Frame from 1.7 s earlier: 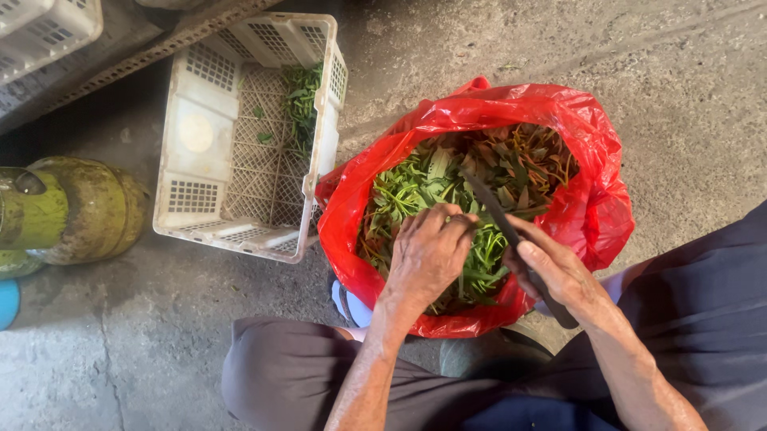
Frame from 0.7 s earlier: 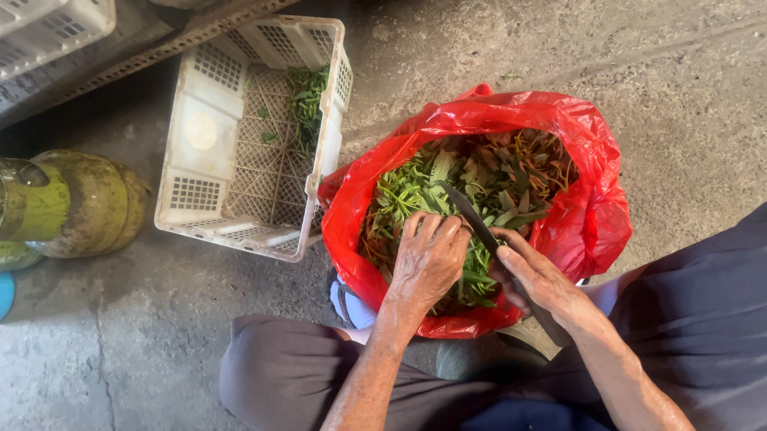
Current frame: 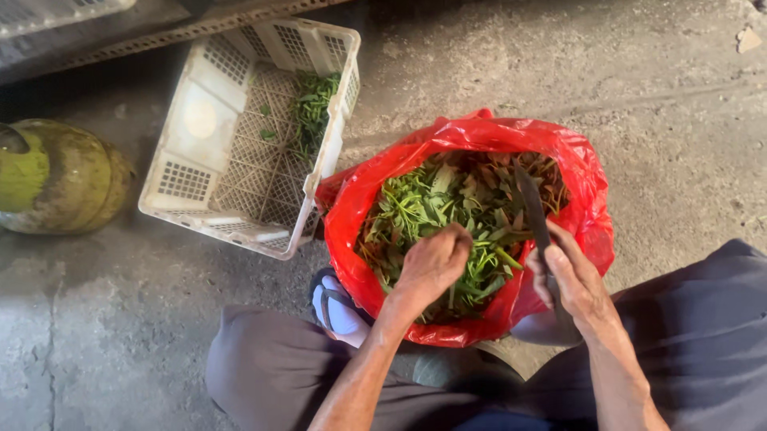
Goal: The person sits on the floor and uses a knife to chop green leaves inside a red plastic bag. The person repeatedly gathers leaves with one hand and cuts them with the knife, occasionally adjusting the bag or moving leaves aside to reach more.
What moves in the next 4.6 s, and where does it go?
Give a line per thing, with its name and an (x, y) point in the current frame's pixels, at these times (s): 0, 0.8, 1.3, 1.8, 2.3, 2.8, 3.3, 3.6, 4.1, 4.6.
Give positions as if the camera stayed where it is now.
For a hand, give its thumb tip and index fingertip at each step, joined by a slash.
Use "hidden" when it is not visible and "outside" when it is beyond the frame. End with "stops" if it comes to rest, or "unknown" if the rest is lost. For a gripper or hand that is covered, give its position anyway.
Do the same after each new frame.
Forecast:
dark-bladed knife: (543, 238) (566, 243) (525, 257) (495, 262) (494, 259) (506, 268) (504, 270) (495, 266) (477, 242) (709, 210)
left hand: (461, 244)/(465, 247) (495, 255)/(503, 246) (476, 226)/(487, 227) (468, 234)/(486, 230) (478, 237)/(497, 226) (474, 260)/(472, 252) (487, 264)/(487, 257) (478, 265)/(481, 256) (456, 254)/(455, 253) (442, 238)/(454, 239)
right hand: (550, 252)/(537, 225) (575, 251)/(560, 225) (529, 277)/(525, 242) (501, 280)/(505, 241) (501, 276)/(505, 240) (513, 286)/(521, 234) (508, 281)/(506, 239) (499, 272)/(499, 242) (485, 244)/(474, 247) (757, 172)/(697, 189)

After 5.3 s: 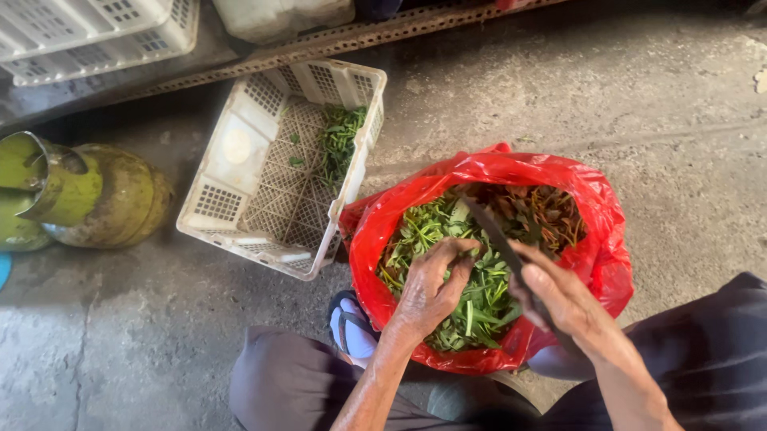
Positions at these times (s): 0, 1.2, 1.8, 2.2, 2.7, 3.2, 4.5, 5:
dark-bladed knife: (518, 266) (531, 291) (524, 297) (524, 305) (519, 300) (511, 296) (542, 313) (482, 330)
left hand: (469, 260)/(478, 248) (485, 273)/(485, 239) (494, 269)/(498, 283) (487, 281)/(493, 266) (498, 275)/(507, 274) (491, 265)/(496, 272) (445, 254)/(438, 254) (432, 236)/(427, 230)
right hand: (529, 268)/(503, 240) (544, 292)/(515, 267) (539, 317)/(526, 286) (531, 320)/(533, 280) (524, 313)/(529, 277) (510, 305)/(517, 273) (528, 317)/(528, 289) (482, 343)/(462, 301)

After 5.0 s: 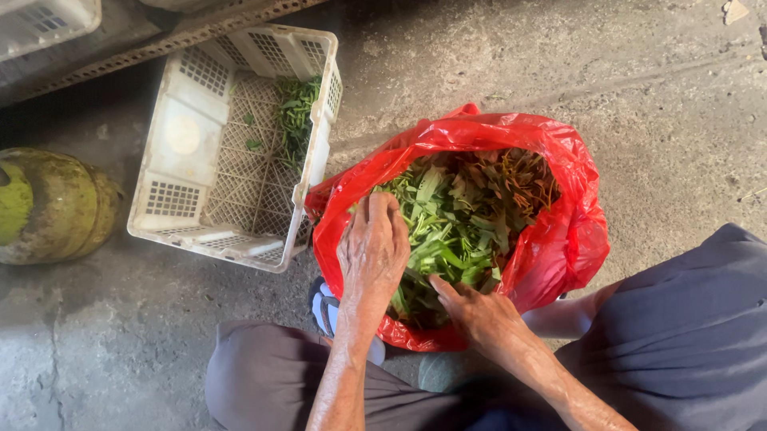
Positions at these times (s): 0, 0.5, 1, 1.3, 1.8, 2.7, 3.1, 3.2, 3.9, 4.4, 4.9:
dark-bladed knife: (461, 299) (507, 317) (496, 255) (507, 210) (543, 184) (546, 191) (562, 252) (569, 255) (525, 289) (579, 281) (619, 228)
left hand: (396, 211)/(391, 205) (435, 222)/(432, 224) (480, 345)/(464, 318) (480, 341)/(477, 328) (485, 364)/(482, 362) (489, 366)/(490, 356) (490, 367)/(489, 360) (491, 367)/(489, 362) (490, 354)/(490, 348) (487, 365)/(489, 353) (500, 326)/(484, 317)
right hand: (462, 313)/(439, 273) (498, 326)/(476, 290) (480, 263)/(471, 256) (494, 224)/(484, 207) (528, 192)/(523, 168) (545, 206)/(535, 171) (571, 269)/(560, 227) (570, 270)/(561, 231) (517, 298)/(502, 270) (583, 291)/(566, 269) (603, 241)/(602, 206)

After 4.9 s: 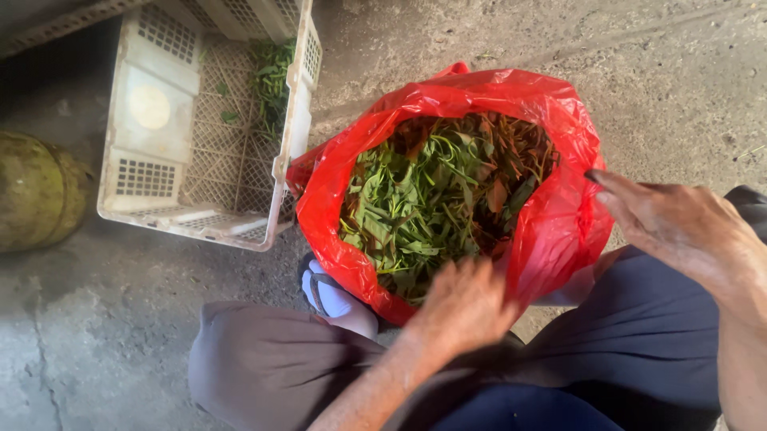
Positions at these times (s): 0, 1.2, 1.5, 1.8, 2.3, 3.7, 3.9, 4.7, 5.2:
dark-bladed knife: (623, 192) (611, 173) (599, 175) (572, 187) (503, 252) (537, 207) (537, 203) (505, 188) (504, 177)
pile of chopped green leaves: (415, 210) (409, 218) (404, 219) (402, 215) (408, 213) (415, 220) (417, 221) (399, 230) (399, 230)
broad-leafed green sprig: hidden hidden hidden hidden hidden hidden hidden (485, 221) (494, 204)
left hand: (500, 299)/(482, 291) (389, 235)/(398, 197) (382, 262)/(393, 223) (405, 284)/(414, 249) (455, 297)/(446, 277) (449, 233)/(441, 226) (438, 223)/(433, 221) (463, 230)/(455, 246) (475, 224)/(462, 238)
right hand: (606, 207)/(604, 169) (623, 181)/(593, 179) (607, 185)/(583, 201) (577, 203)/(561, 183) (503, 267)/(471, 234) (544, 222)/(533, 189) (539, 220)/(530, 186) (498, 205)/(479, 190) (494, 203)/(478, 195)

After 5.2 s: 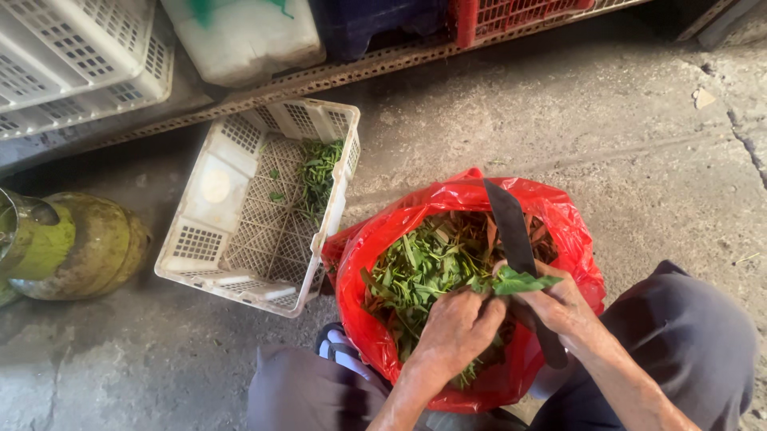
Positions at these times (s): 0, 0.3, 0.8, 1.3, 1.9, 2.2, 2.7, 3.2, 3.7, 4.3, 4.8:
dark-bladed knife: (521, 261) (519, 266) (521, 274) (547, 294) (496, 304) (495, 304) (497, 303) (500, 302) (518, 314) (522, 288) (499, 342)
broad-leafed green sprig: (513, 283) (512, 285) (511, 292) (473, 255) (471, 257) (470, 256) (477, 265) (486, 263) (490, 259) hidden hidden
left hand: (498, 299)/(485, 310) (494, 296)/(486, 285) (498, 295)/(496, 288) (460, 265)/(459, 268) (457, 265)/(459, 267) (455, 262)/(461, 274) (460, 264)/(469, 273) (475, 275)/(484, 280) (493, 291)/(501, 295) (413, 284)/(407, 285) (445, 280)/(448, 272)
right hand: (513, 282)/(499, 274) (514, 288)/(499, 279) (507, 295)/(493, 277) (558, 294)/(523, 274) (510, 320)/(496, 282) (513, 322)/(497, 286) (511, 317)/(497, 285) (511, 313)/(502, 279) (516, 297)/(501, 276) (525, 301)/(517, 265) (479, 363)/(467, 327)

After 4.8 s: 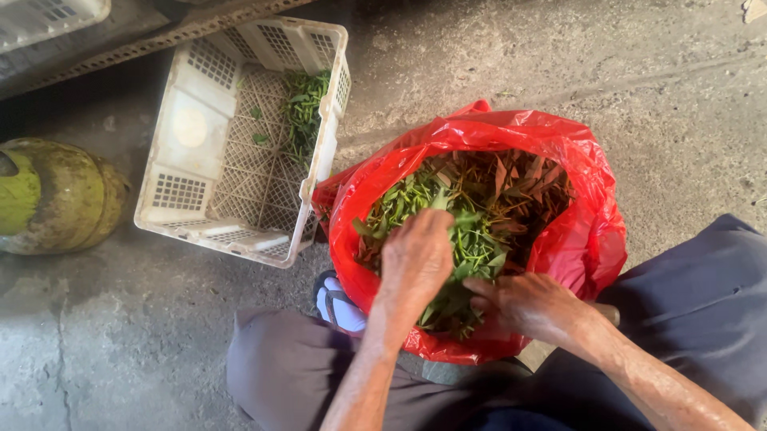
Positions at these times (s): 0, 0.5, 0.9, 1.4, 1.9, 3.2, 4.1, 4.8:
dark-bladed knife: (497, 295) (540, 267) (567, 229) (499, 257) (565, 207) (551, 217) (479, 240) (543, 214)
left hand: (440, 233)/(444, 224) (422, 241)/(418, 238) (437, 256)/(427, 265) (439, 251)/(428, 262) (412, 242)/(404, 251) (429, 225)/(432, 207) (485, 306)/(478, 277) (478, 290)/(475, 266)
right hand: (476, 317)/(464, 280) (536, 279)/(529, 251) (568, 241)/(571, 217) (489, 263)/(486, 233) (563, 217)/(569, 199) (555, 223)/(558, 202) (476, 242)/(475, 228) (538, 213)/(543, 196)

